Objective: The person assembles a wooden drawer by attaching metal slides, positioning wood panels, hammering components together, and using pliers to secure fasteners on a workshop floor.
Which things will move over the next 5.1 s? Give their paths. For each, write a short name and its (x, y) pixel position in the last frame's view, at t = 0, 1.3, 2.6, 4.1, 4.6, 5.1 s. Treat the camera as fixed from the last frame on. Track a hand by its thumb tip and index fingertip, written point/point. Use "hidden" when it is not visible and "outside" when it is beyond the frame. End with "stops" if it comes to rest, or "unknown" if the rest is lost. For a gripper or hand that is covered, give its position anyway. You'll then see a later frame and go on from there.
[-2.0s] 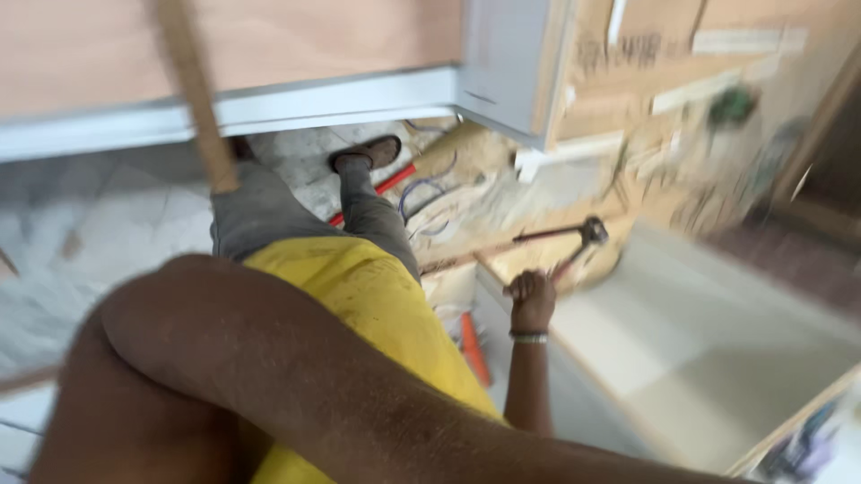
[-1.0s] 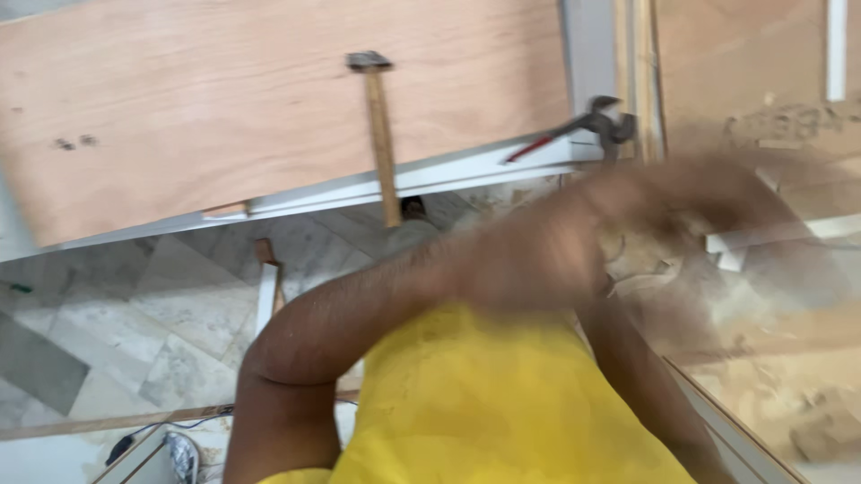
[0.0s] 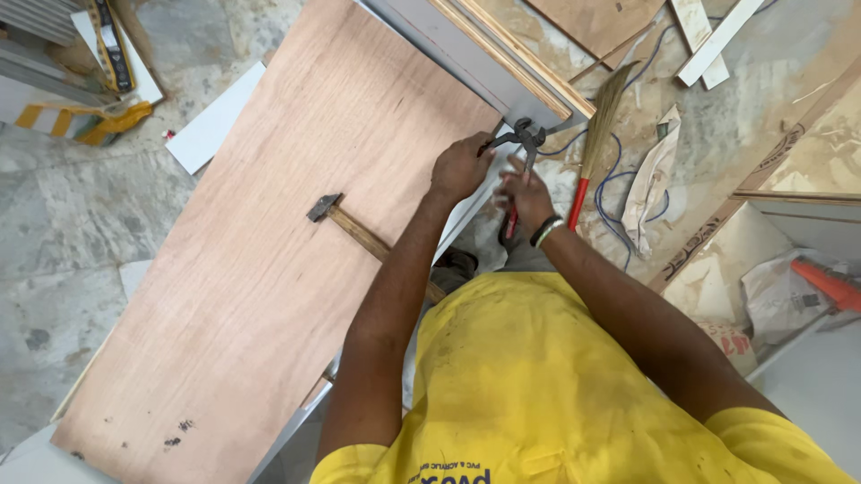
red-handled pincers: (518, 151) (415, 94) outside (442, 238) outside outside
left hand: (495, 150)/(492, 141) (389, 117)/(384, 111) (310, 44)/(325, 2) (466, 277)/(454, 250) outside outside
right hand: (504, 179)/(503, 162) (540, 89)/(536, 55) (482, 71)/(473, 26) (471, 256)/(446, 219) outside outside

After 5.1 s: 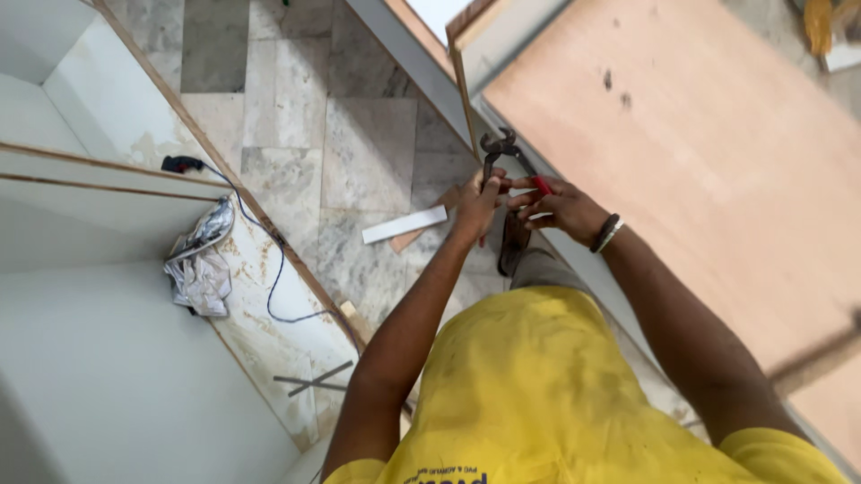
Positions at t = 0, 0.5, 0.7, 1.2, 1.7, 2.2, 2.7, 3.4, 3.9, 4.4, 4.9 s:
red-handled pincers: (504, 168) (496, 102) (504, 90) (501, 99) (498, 103) (432, 131) (482, 143) outside outside (625, 42) (582, 130)
left hand: (496, 178)/(503, 177) (497, 109)/(496, 124) (515, 89)/(520, 114) (518, 101)/(520, 121) (507, 96)/(520, 116) (438, 127)/(445, 151) (478, 122)/(489, 144) outside outside outside outside
right hand: (539, 206)/(513, 189) (523, 110)/(510, 112) (525, 108)/(515, 107) (516, 131)/(534, 104) (512, 126)/(502, 146) (420, 160)/(418, 171) (454, 171)/(445, 164) outside outside unknown

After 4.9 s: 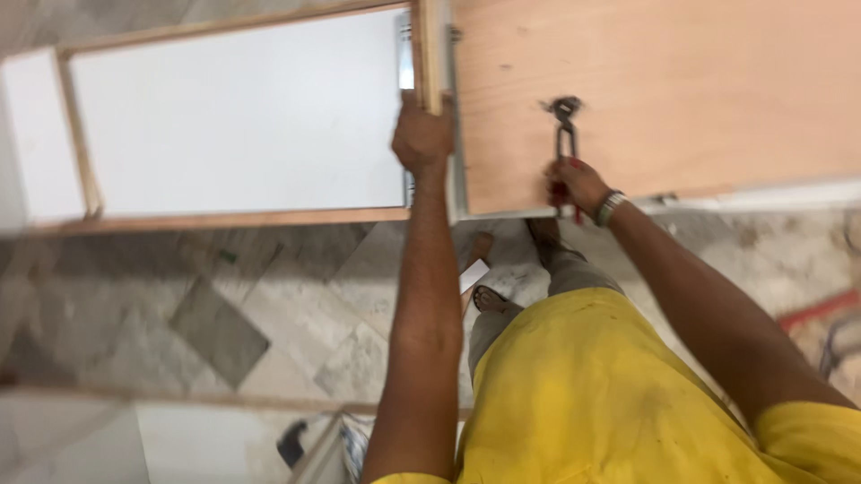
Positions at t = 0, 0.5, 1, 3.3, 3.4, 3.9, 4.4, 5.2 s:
red-handled pincers: (566, 145) (771, 371) (622, 257) hidden hidden hidden hidden hidden
plywood strip with black marks: (706, 193) (706, 193) (706, 193) (706, 193) (706, 193) (690, 197) (723, 187) (719, 224)
white laminated strip with stamped plywood back: hidden hidden hidden (702, 208) (702, 208) (702, 208) (705, 201) (717, 242)
left hand: (447, 93)/(412, 96) (462, 126)/(408, 100) (650, 270)/(636, 260) (645, 318)/(630, 304) (651, 296)/(633, 284) (640, 183)/(633, 193) (676, 190)/(645, 189) (716, 244)/(654, 232)
right hand: (560, 170)/(556, 177) (735, 367)/(762, 350) (642, 294)/(638, 259) unknown

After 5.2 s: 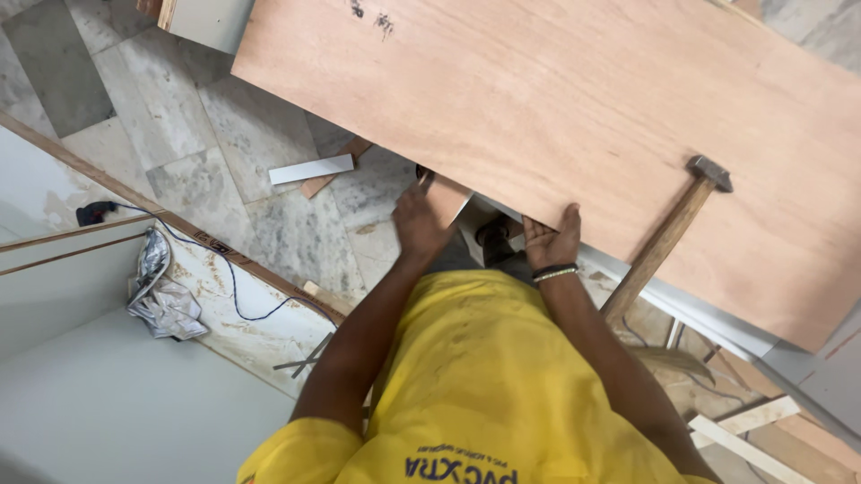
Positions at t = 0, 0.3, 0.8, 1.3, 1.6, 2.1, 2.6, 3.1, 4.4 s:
wooden-handled hammer: (666, 235) (666, 235) (666, 235) (666, 235) (666, 235) (666, 235) (683, 247) (738, 270) (738, 270)
plywood strip with black marks: (445, 199) (411, 228) (371, 251) (342, 274) (338, 278) (489, 133) (562, 84) (580, 67) (514, 68)
white laminated strip with stamped plywood back: (443, 215) (439, 229) (404, 253) (363, 270) (356, 284) (499, 154) (559, 110) (561, 111) (496, 119)
bent nail: hidden hidden hidden hidden hidden hidden (857, 110) (857, 110) (538, 169)
left hand: (454, 222)/(413, 182) (399, 283)/(365, 238) (335, 335)/(322, 286) (298, 344)/(316, 309) (290, 358)/(288, 301) (419, 234)/(391, 174) (480, 183)/(450, 116) (515, 149)/(471, 92) (462, 142)/(456, 102)
right hand: (578, 205)/(557, 197) (577, 205)/(558, 197) (567, 202)/(550, 198) (379, 260)/(384, 265) (343, 261)/(349, 261) (483, 166)/(503, 149) (671, 248)/(699, 234) (804, 186)/(828, 172) (547, 173)/(541, 163)

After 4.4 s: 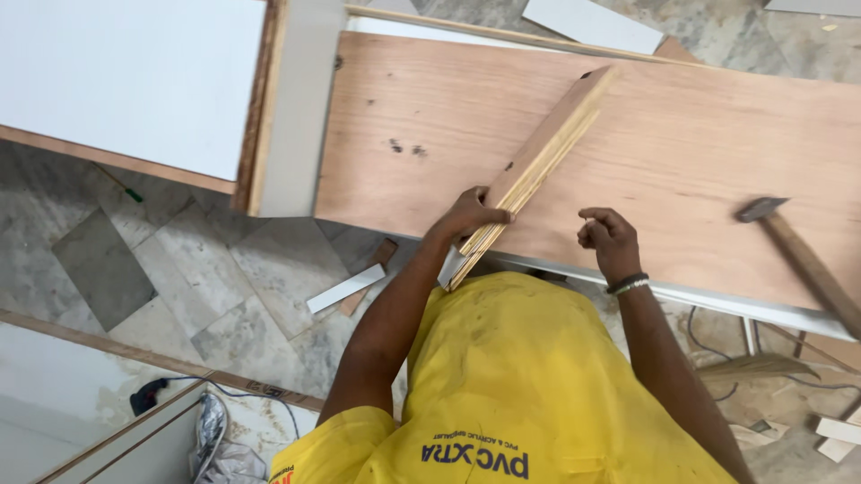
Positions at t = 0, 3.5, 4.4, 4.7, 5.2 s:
plywood strip with black marks: (538, 151) hidden (281, 173) stops
white laminated strip with stamped plywood back: (531, 192) hidden (424, 167) stops
pair of white laminated plywood strips: hidden (364, 282) (334, 142) (388, 78) (333, 105)
left hand: (509, 220)/(487, 190) (375, 294)/(373, 299) (376, 254)/(326, 229) (405, 207)/(351, 167) (358, 211)/(314, 172)
right hand: (593, 222)/(583, 215) (219, 164)/(226, 162) (371, 198)/(376, 209) (383, 127)/(399, 142) (332, 94)/(349, 96)

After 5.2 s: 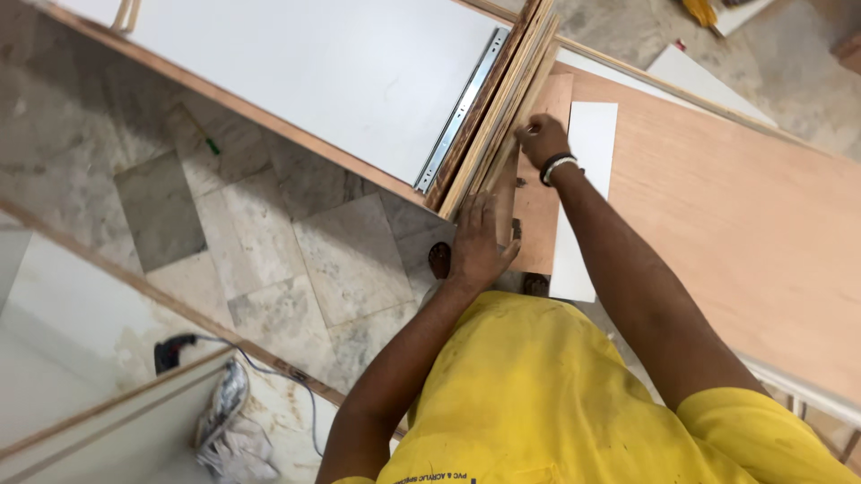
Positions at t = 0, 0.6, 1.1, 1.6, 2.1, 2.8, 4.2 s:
plywood strip with black marks: (540, 215) (542, 158) (555, 160) (538, 166) (542, 173) (627, 179) (614, 197)
white laminated strip with stamped plywood back: (589, 188) (584, 194) (572, 188) (559, 185) (567, 181) (657, 176) (648, 193)
left hand: (517, 242)/(489, 195) (531, 270)/(507, 223) (536, 241)/(513, 239) (540, 231)/(527, 239) (561, 235)/(542, 224) (500, 249)/(491, 250) (507, 223)/(459, 232)
right hand: (515, 126)/(522, 129) (581, 245)/(607, 241) (560, 228)/(581, 224) (637, 216)/(665, 208) (563, 230)/(575, 233) (652, 253)/(686, 245) (536, 72)/(549, 41)

